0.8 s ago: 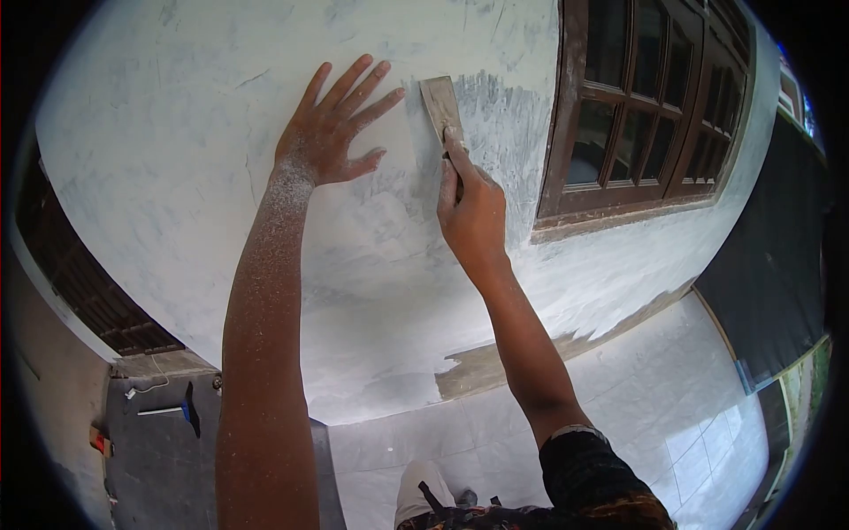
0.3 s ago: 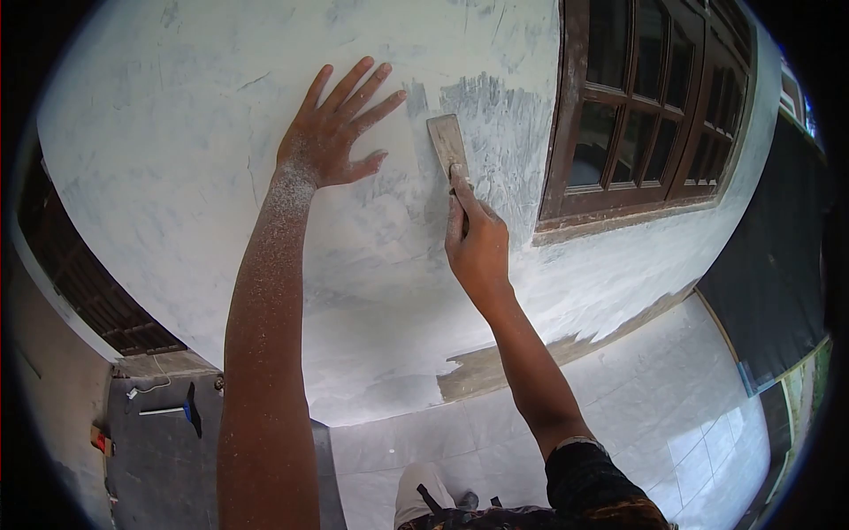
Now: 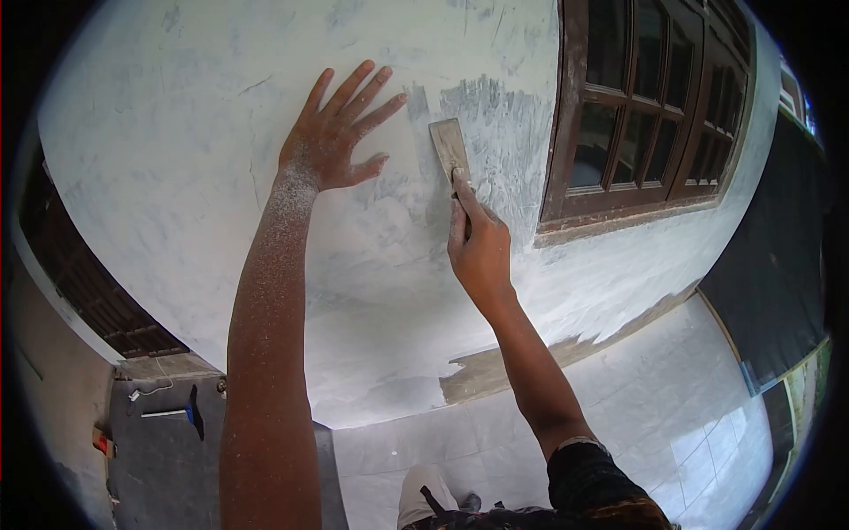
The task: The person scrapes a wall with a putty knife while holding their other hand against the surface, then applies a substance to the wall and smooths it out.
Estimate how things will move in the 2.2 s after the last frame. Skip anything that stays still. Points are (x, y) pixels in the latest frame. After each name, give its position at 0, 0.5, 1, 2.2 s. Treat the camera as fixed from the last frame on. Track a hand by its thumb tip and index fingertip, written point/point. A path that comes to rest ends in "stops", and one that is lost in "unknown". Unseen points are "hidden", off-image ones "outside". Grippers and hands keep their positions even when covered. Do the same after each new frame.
metal putty knife: (456, 168) (451, 130) (458, 168) (458, 135)
right hand: (456, 196)/(459, 163) (455, 182)/(458, 146) (458, 196)/(460, 166) (461, 185)/(464, 151)

